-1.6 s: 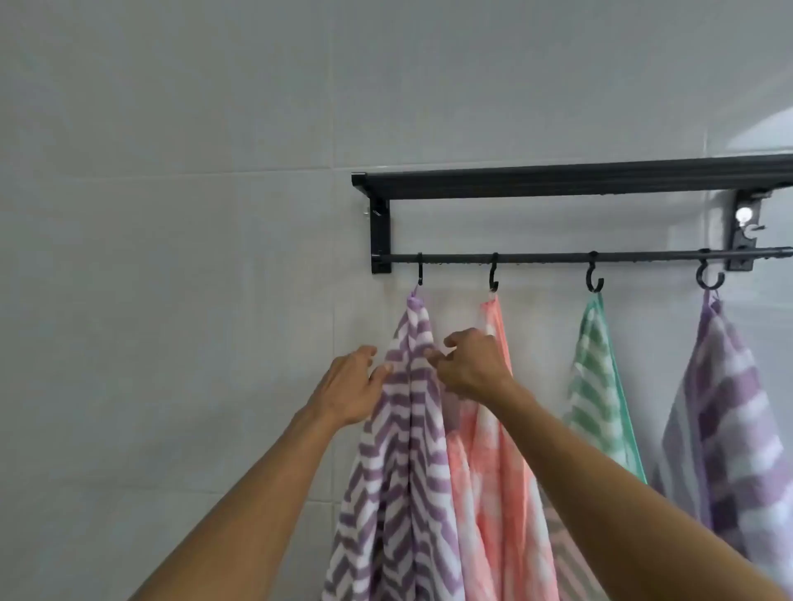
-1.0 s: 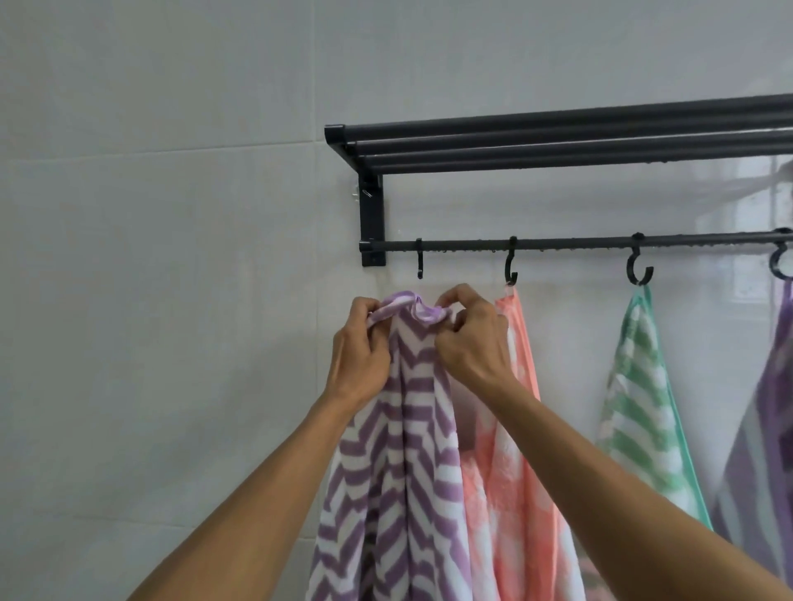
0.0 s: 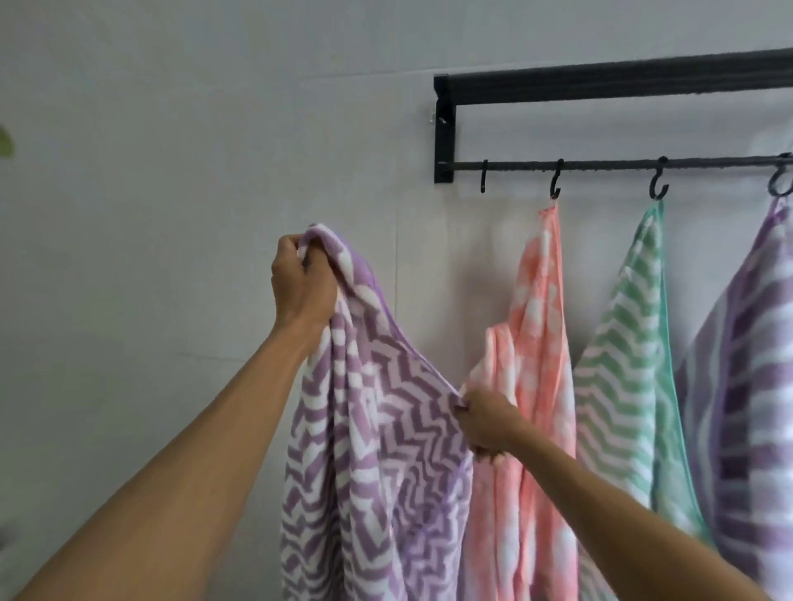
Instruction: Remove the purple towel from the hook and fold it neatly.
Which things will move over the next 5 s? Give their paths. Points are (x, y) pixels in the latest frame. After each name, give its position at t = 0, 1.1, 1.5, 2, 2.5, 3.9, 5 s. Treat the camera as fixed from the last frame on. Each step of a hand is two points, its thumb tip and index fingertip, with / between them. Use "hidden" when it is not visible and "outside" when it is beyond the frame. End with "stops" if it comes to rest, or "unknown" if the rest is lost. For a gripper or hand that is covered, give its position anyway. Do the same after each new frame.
purple and white chevron towel: (368, 440) outside outside outside outside outside outside
left hand: (311, 240)/(322, 247) (747, 396)/(784, 406) outside outside (771, 514)/(692, 471) (742, 455)/(738, 460) (700, 448)/(701, 449)
right hand: (461, 409)/(467, 434) outside outside outside outside outside/(788, 458) outside

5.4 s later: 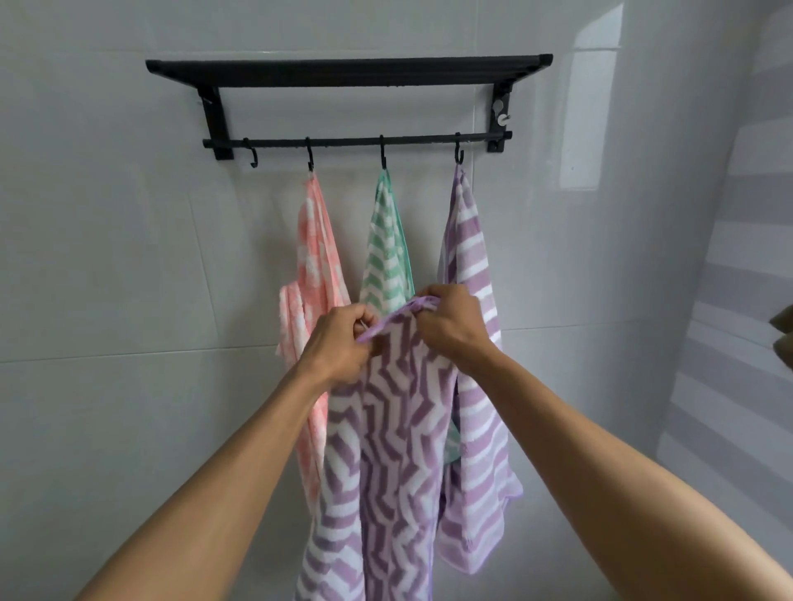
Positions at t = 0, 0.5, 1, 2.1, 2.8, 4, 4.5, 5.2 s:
purple and white chevron towel: (384, 459) (398, 461) (400, 443) (419, 452) (391, 447) (354, 440) (349, 435) (332, 429)
left hand: (380, 341)/(376, 338) (395, 320)/(394, 318) (376, 333)/(370, 335) (396, 318)/(394, 317) (362, 322)/(365, 317) (268, 298)/(271, 278) (213, 301)/(225, 293) (191, 298)/(207, 286)
right hand: (427, 307)/(412, 303) (404, 329)/(398, 334) (427, 313)/(420, 282) (397, 318)/(409, 316) (369, 306)/(378, 314) (380, 444)/(404, 454) (439, 326)/(445, 313) (418, 323)/(438, 307)

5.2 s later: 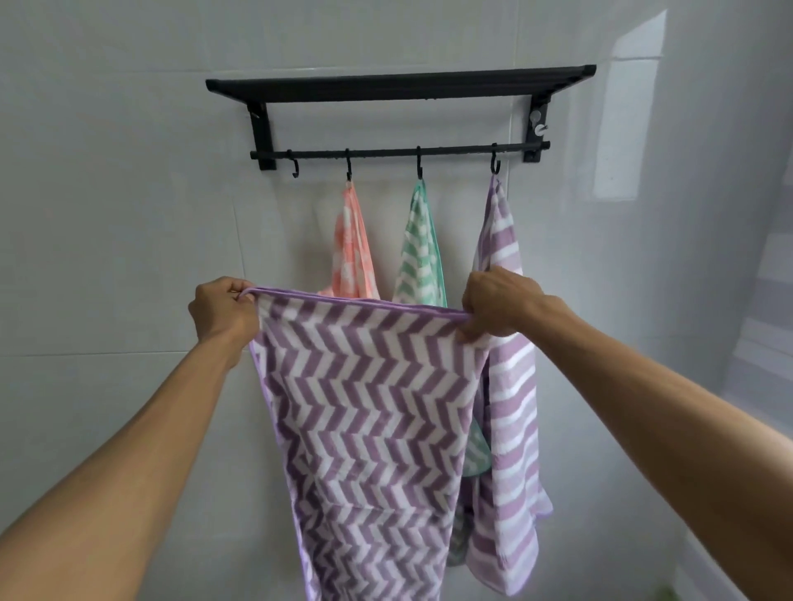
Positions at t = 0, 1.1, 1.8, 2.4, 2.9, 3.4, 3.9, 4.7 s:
purple and white chevron towel: (368, 434) (393, 435) (400, 451) (395, 466) (401, 467) (396, 475) (389, 477) (421, 480)
left hand: (238, 301)/(254, 290) (265, 300)/(260, 301) (308, 381)/(308, 404) (285, 317)/(290, 328) (309, 327)/(308, 331) (308, 348)/(311, 359) (292, 356)/(296, 366) (306, 353)/(312, 358)
right hand: (454, 333)/(475, 317) (497, 276)/(497, 286) (483, 369)/(493, 386) (466, 371)/(459, 380) (475, 384)/(471, 392) (478, 391)/(475, 396) (490, 341)/(478, 348) (502, 349)/(491, 358)

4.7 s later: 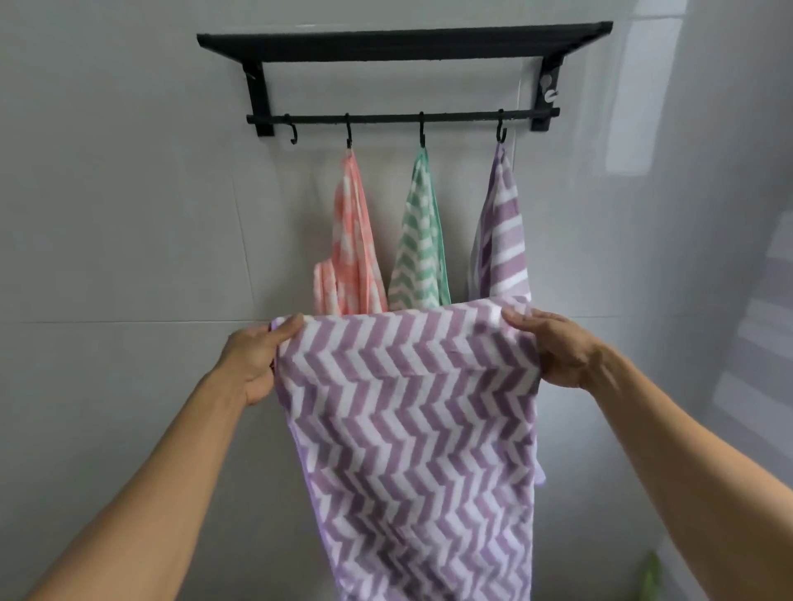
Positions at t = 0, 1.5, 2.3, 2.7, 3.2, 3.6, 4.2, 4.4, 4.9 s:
purple and white chevron towel: (415, 446) (391, 463) (386, 451) (385, 444) (391, 467) (388, 469) (382, 445) (384, 445) (388, 466)
left hand: (303, 322)/(310, 327) (292, 317)/(293, 318) (280, 314)/(270, 318) (270, 305)/(267, 301) (297, 339)/(287, 326) (286, 370)/(272, 342) (285, 338)/(283, 337) (281, 328)/(278, 332) (289, 347)/(303, 357)
right hand: (500, 322)/(489, 331) (483, 305)/(484, 311) (499, 308)/(498, 306) (499, 305)/(500, 305) (495, 325)/(496, 314) (494, 348)/(496, 328) (478, 352)/(482, 346) (478, 330)/(482, 338) (484, 355)/(469, 373)

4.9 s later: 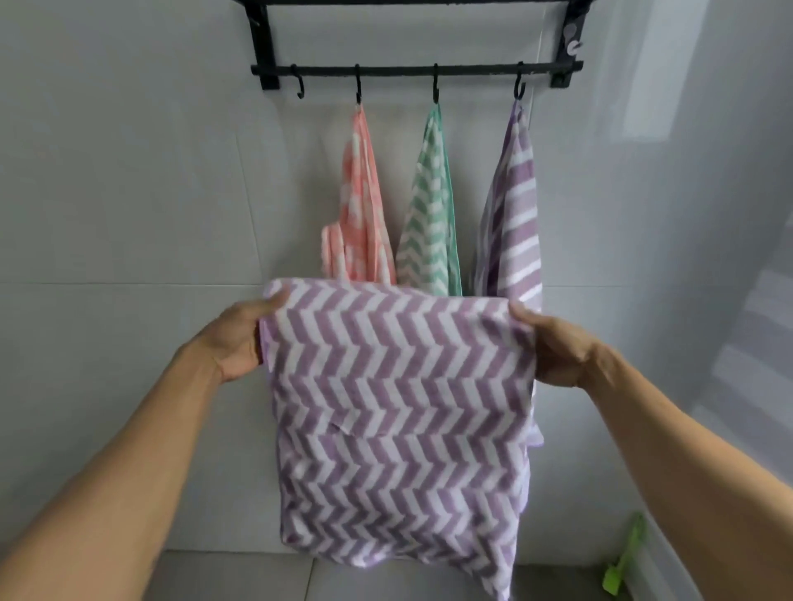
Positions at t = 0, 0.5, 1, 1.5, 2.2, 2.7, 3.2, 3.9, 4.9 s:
purple and white chevron towel: (399, 421) (393, 424) (377, 337) (383, 383) (374, 357) (366, 394) (365, 376) (371, 380) (376, 415)
left hand: (302, 305)/(315, 317) (297, 319)/(304, 325) (289, 275)/(286, 280) (292, 277)/(284, 286) (281, 264)/(270, 275) (267, 276)/(257, 288) (273, 331)/(267, 294) (269, 300)/(263, 318) (283, 379)/(286, 346)
right hand: (496, 316)/(478, 336) (495, 322)/(489, 336) (483, 265)/(487, 278) (483, 259)/(490, 278) (481, 267)/(492, 258) (471, 285)/(481, 279) (474, 316)/(469, 292) (475, 324)/(465, 333) (470, 377)/(457, 370)

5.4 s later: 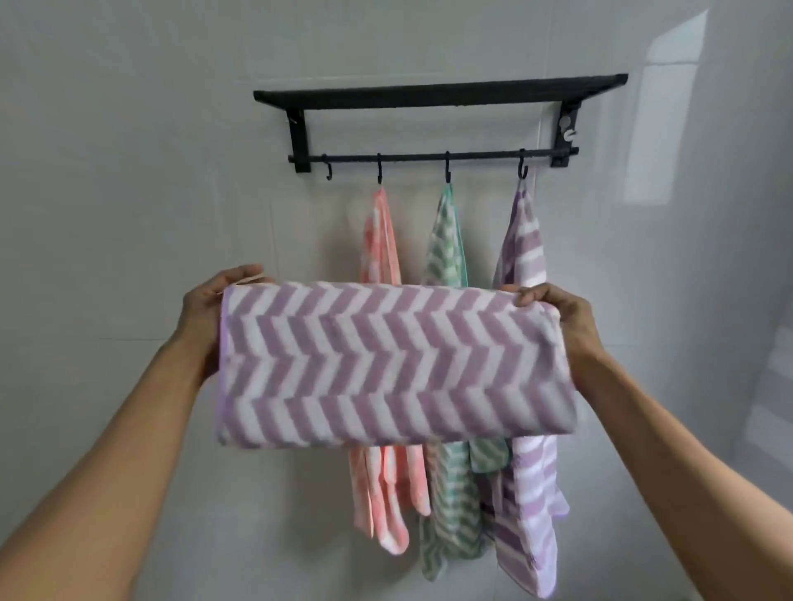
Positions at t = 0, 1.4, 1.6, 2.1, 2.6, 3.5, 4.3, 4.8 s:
purple and white chevron towel: (394, 364) (356, 494) (372, 499) (391, 475) (370, 494) (271, 138) (312, 42) (322, 72)
left hand: (251, 295)/(266, 283) (254, 428)/(282, 458) (275, 452)/(272, 464) (283, 357)/(284, 373) (205, 363)/(218, 399) (137, 76)/(136, 81) (206, 14)/(211, 9) (229, 72)/(236, 78)
right hand: (514, 327)/(516, 314) (458, 427)/(454, 424) (502, 447)/(471, 432) (579, 483)/(528, 484) (547, 503)/(526, 479) (406, 124)/(417, 77) (395, 20)/(399, 16) (409, 60)/(406, 73)

